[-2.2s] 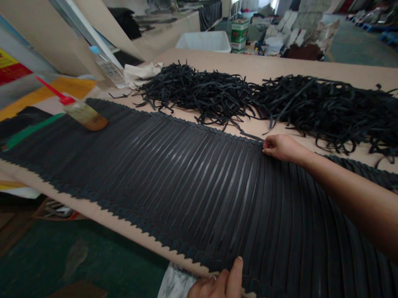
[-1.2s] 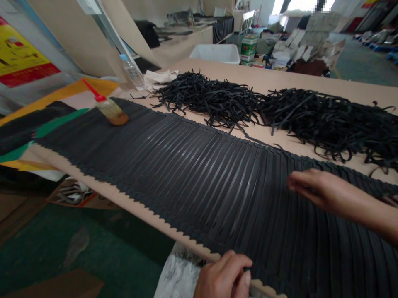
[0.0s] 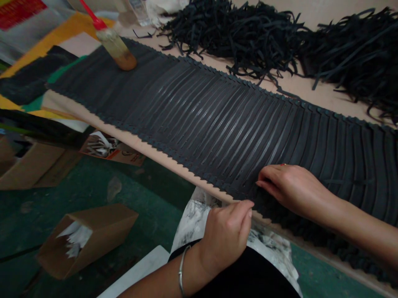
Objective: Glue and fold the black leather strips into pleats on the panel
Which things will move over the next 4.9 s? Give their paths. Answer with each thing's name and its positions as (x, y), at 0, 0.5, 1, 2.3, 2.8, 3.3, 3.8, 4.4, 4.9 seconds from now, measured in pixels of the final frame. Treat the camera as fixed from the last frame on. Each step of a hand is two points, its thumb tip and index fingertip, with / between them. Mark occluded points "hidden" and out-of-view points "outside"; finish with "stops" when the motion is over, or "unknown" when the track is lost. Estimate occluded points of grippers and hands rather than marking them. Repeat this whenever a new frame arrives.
black leather strip: (326, 182) (326, 178) (278, 153) (268, 160) (267, 160) (265, 162) hidden hidden hidden
black leather strip: (286, 93) (286, 93) (286, 93) (286, 93) (286, 93) (279, 90) (333, 121) (334, 173) (321, 165)
left hand: (247, 214)/(255, 207) (245, 210)/(254, 193) (242, 212)/(255, 194) unknown
right hand: (260, 182)/(264, 186) (266, 176)/(270, 179) (284, 138)/(287, 139) (292, 108)/(294, 110) (291, 108)/(293, 110) (289, 92)/(291, 95) (320, 136)/(323, 141) (268, 205)/(273, 211) (262, 180)/(265, 184)

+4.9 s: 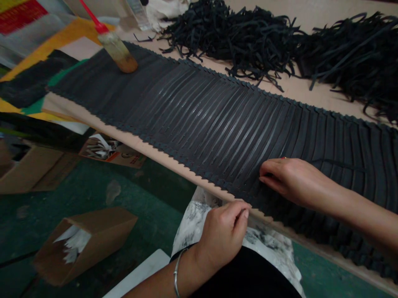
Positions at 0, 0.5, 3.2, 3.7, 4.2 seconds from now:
black leather strip: (320, 162) (312, 157) (259, 154) hidden hidden
black leather strip: hidden hidden (278, 87) (311, 97) (337, 164)
left hand: (244, 213)/(252, 211) (238, 205)/(245, 197) unknown
right hand: (263, 178)/(266, 182) (254, 176)/(257, 180) (286, 90)/(286, 92) (328, 106)/(328, 109) (373, 215)/(366, 206)

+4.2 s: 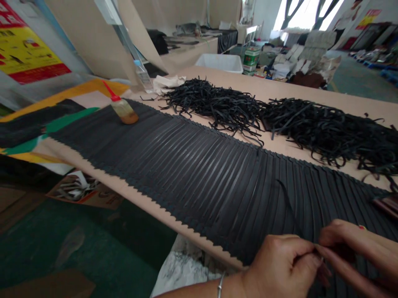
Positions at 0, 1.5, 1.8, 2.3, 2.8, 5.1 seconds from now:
black leather strip: (290, 209) (279, 204) (279, 202) (281, 199) (246, 187) (240, 194)
left hand: (323, 260)/(334, 275) (211, 250)/(214, 253) (206, 252)/(215, 237) (212, 249)/(218, 227) (209, 247)/(218, 226) unknown
right hand: (322, 258)/(317, 248) (224, 224)/(227, 228) (224, 217)/(226, 219) (225, 214)/(228, 215) (242, 178)/(244, 179) (255, 139)/(258, 142)

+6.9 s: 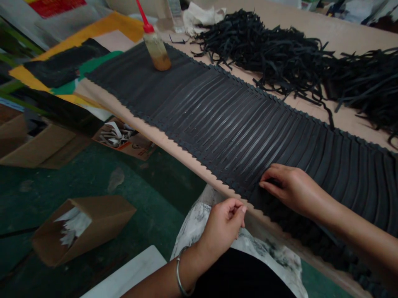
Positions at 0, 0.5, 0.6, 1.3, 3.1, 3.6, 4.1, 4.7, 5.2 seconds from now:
black leather strip: (298, 207) (304, 208) (305, 208) (280, 155) (270, 164) hidden hidden hidden hidden
black leather strip: (330, 116) (330, 116) (330, 116) (330, 116) (326, 116) (321, 177) (315, 204) (320, 194) (264, 172)
left hand: (246, 207)/(247, 215) (243, 206)/(254, 191) (242, 203)/(252, 188) (237, 203)/(251, 189) unknown
right hand: (262, 184)/(262, 186) (264, 175)/(265, 177) (263, 175)/(264, 176) (290, 137)/(290, 137) (326, 109)/(328, 112) (346, 175)/(350, 180) unknown

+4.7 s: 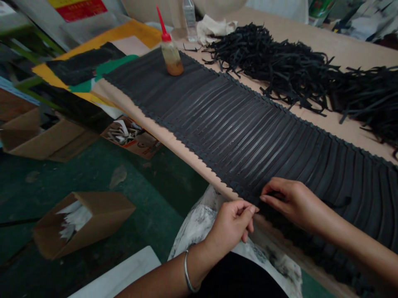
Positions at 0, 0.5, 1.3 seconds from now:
black leather strip: (323, 203) (265, 177) (281, 154)
left hand: (254, 207)/(257, 216) (240, 210)/(246, 211) (237, 204)/(248, 188)
right hand: (264, 197)/(264, 201) (260, 179)/(260, 181) (283, 152)/(283, 153)

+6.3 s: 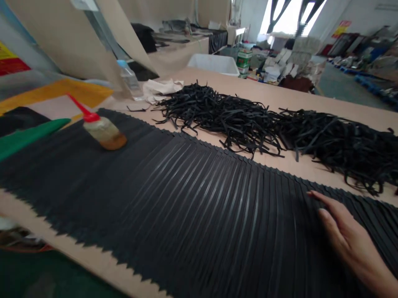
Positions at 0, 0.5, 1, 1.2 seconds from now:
right hand: (318, 214)/(313, 194) (280, 232)/(275, 213) outside outside

